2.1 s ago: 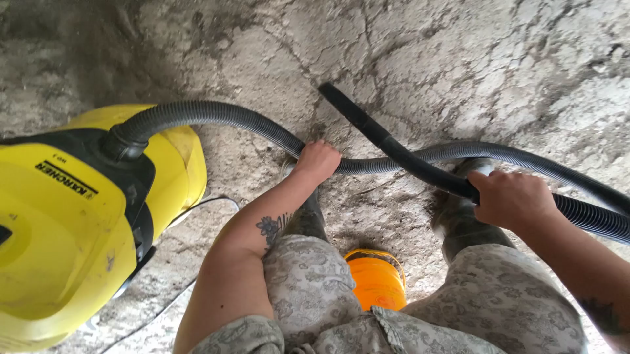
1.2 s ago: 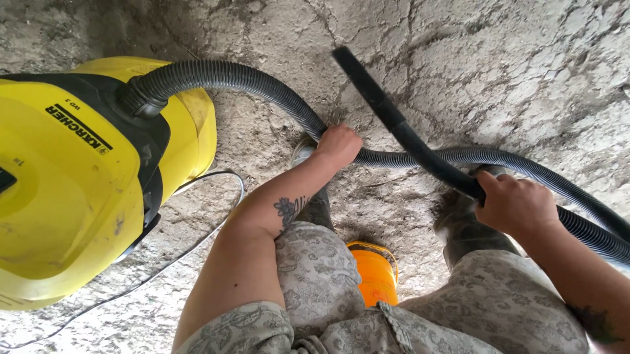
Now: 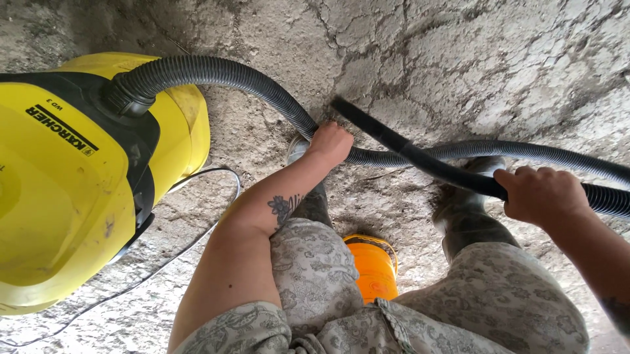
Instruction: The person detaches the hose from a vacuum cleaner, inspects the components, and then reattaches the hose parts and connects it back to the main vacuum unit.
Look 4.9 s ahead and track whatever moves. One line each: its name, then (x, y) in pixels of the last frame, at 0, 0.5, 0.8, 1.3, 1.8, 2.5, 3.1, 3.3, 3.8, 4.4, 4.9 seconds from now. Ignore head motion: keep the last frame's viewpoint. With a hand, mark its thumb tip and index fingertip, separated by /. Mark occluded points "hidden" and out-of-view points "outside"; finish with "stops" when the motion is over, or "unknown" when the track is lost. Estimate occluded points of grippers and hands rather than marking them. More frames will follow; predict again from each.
black vacuum hose with nozzle: (394, 157) (398, 157) (402, 157) (411, 153) (420, 148) (447, 135) (521, 237) (491, 273) (483, 234) (406, 97) (356, 83)
left hand: (339, 145)/(337, 148) (338, 145)/(337, 147) (339, 144)/(336, 144) (340, 135)/(337, 135) (341, 126)/(336, 127) (372, 106)/(364, 95) (437, 146)/(395, 110) (398, 188)/(333, 122) (380, 207)/(326, 155) (373, 124)/(312, 75) (343, 154)/(295, 110)
right hand: (513, 190)/(508, 180) (497, 195)/(492, 180) (509, 186)/(506, 177) (527, 193)/(519, 180) (536, 212)/(538, 196) (545, 212)/(540, 198) (399, 231)/(424, 193) (361, 272)/(401, 212) (369, 295)/(393, 243) (374, 194)/(383, 125) (351, 196)/(346, 137)

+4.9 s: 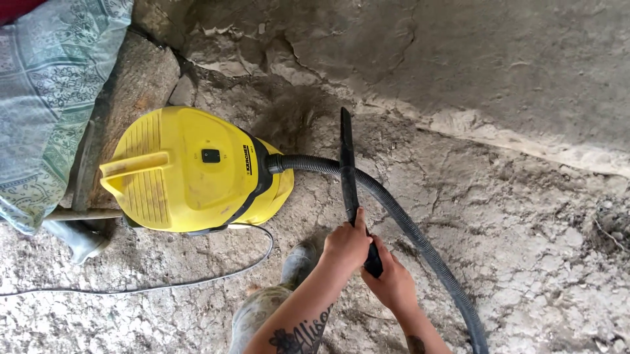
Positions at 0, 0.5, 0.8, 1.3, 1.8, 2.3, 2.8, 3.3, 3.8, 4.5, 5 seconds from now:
yellow Kärcher vacuum cleaner: (197, 170) (197, 170) (197, 170) (197, 170) (197, 170) (197, 170) (197, 170) (214, 177) (217, 182) (211, 172) (191, 173)
black vacuum hose with nozzle: (394, 209) (399, 219) (412, 241) (405, 239) (410, 251) (437, 261) (454, 234) (303, 72) (194, 33) outside (80, 3)
left hand: (372, 239)/(358, 206) (385, 228)/(377, 202) (395, 250)/(392, 225) (400, 281)/(406, 255) (396, 287)/(407, 264) (405, 277)/(410, 251) (387, 244)/(397, 223) (142, 138)/(116, 118) (142, 153)/(133, 153) (128, 126)/(141, 138) (100, 128)/(111, 148)
right hand: (363, 270)/(376, 234) (370, 253)/(390, 226) (380, 267)/(399, 238) (405, 281)/(424, 256) (410, 286)/(433, 263) (407, 272)/(416, 241) (396, 272)/(413, 237) (226, 157)/(255, 128) (133, 82)/(166, 64) (43, 10)/(76, 0) (73, 6)/outside

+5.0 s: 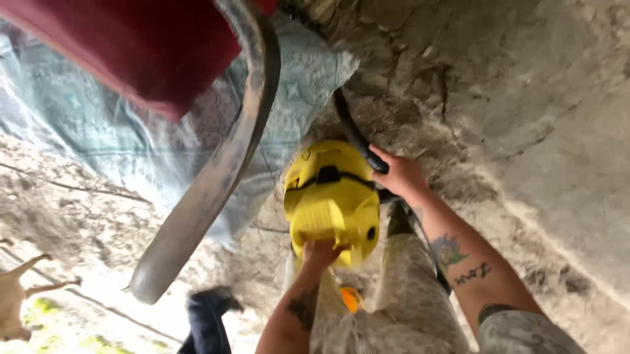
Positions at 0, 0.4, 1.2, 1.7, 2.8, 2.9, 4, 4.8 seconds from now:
yellow Kärcher vacuum cleaner: (332, 202) (334, 204) (333, 211) (325, 214) (310, 230) (306, 236) (277, 265) (291, 244)
black vacuum hose with nozzle: (366, 152) (356, 127) (326, 175) (297, 194) (259, 230) (256, 238) (255, 275) (262, 313)
left hand: (349, 245)/(333, 236) (355, 248)/(346, 242) (360, 252)/(342, 250) (357, 253)/(339, 258) (352, 256)/(338, 258) (352, 256)/(342, 255) (262, 270)/(270, 268) (237, 300)/(237, 303)
right hand: (373, 175)/(374, 144) (356, 143)/(357, 116) (335, 188)/(329, 165) (309, 202)/(296, 188) (274, 233)/(262, 227) (267, 242)/(256, 234) (265, 286)/(253, 274) (297, 276)/(289, 256)

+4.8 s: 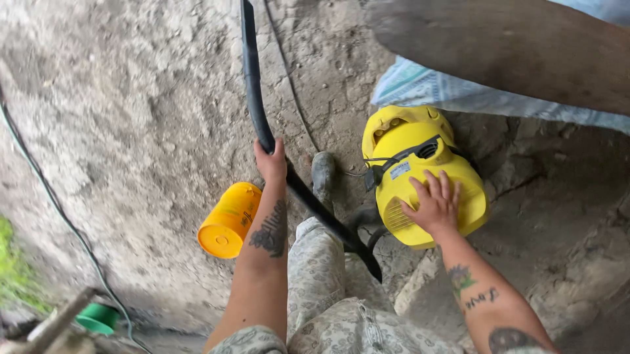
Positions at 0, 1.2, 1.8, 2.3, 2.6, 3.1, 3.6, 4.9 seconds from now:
yellow Kärcher vacuum cleaner: (423, 172) (422, 184) (418, 179) (417, 182) stops
black vacuum hose with nozzle: (292, 182) (353, 247) (356, 248) (336, 300) (373, 349) outside outside outside
left hand: (280, 140)/(263, 139) (350, 221)/(330, 217) (346, 222)/(335, 218) (298, 272)/(293, 266) (341, 319)/(351, 312) outside/(444, 350) outside outside
right hand: (403, 203)/(411, 179) (397, 208)/(405, 193) (395, 206)/(402, 192) (391, 213)/(405, 196) outside/(352, 327) outside outside (602, 338)/(588, 335)

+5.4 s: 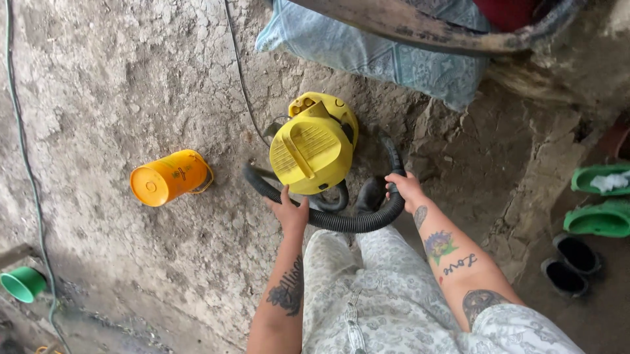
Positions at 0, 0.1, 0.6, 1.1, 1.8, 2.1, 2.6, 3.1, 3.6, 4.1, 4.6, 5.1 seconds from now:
yellow Kärcher vacuum cleaner: (313, 146) (313, 146) (313, 142) (314, 144) (261, 98) (243, 69) (251, 96) stops
black vacuum hose with nozzle: (335, 222) (340, 214) (325, 220) (321, 235) (308, 235) (298, 220) (272, 215) (238, 224) (259, 207) (260, 201) (260, 192) (264, 198)
left hand: (305, 196)/(284, 185) (310, 188)/(293, 175) (318, 158)/(296, 149) (305, 143)/(305, 145) (248, 85)/(246, 87) (222, 51)/(220, 52) (241, 97)/(225, 79) (306, 211)/(298, 176) (313, 186)/(309, 155) (316, 172)/(308, 149) (314, 160)/(300, 142) (310, 153)/(306, 146)
right hand: (387, 176)/(389, 176) (384, 165)/(388, 166) (370, 161)/(375, 160) (376, 179)/(381, 180) (351, 181)/(358, 179) (333, 170)/(340, 168) (301, 166)/(311, 159) (306, 174)/(315, 177) (329, 147)/(327, 154) (318, 142)/(322, 146) (306, 146)/(310, 152) (310, 144)/(311, 149)

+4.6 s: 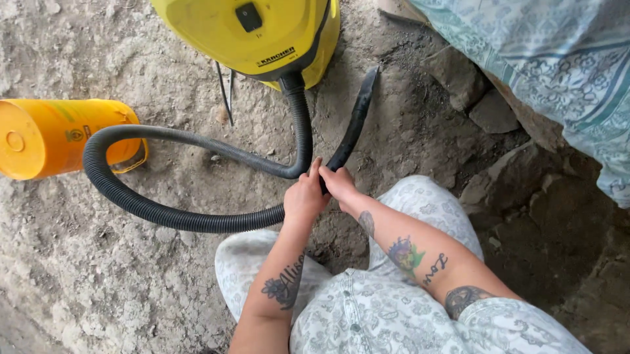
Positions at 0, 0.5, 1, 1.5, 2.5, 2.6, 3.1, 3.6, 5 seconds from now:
black vacuum hose with nozzle: (212, 223) (216, 234) (213, 230) (219, 245) (210, 244) (209, 236) (215, 227) (219, 214) (247, 192)
left hand: (329, 196)/(316, 156) (324, 180)/(321, 165) (316, 182)/(313, 171) (319, 195)/(307, 185) (314, 198)/(303, 192) (316, 192)/(309, 180) (317, 186)/(314, 176) (315, 179)/(312, 168) (333, 178)/(330, 167)
right hand: (321, 165)/(323, 177) (328, 163)/(326, 171) (316, 175)/(338, 154) (311, 179)/(331, 159) (302, 181)/(323, 150) (303, 181)/(324, 150) (306, 179)/(326, 149) (310, 177)/(329, 147) (356, 180)/(351, 154)

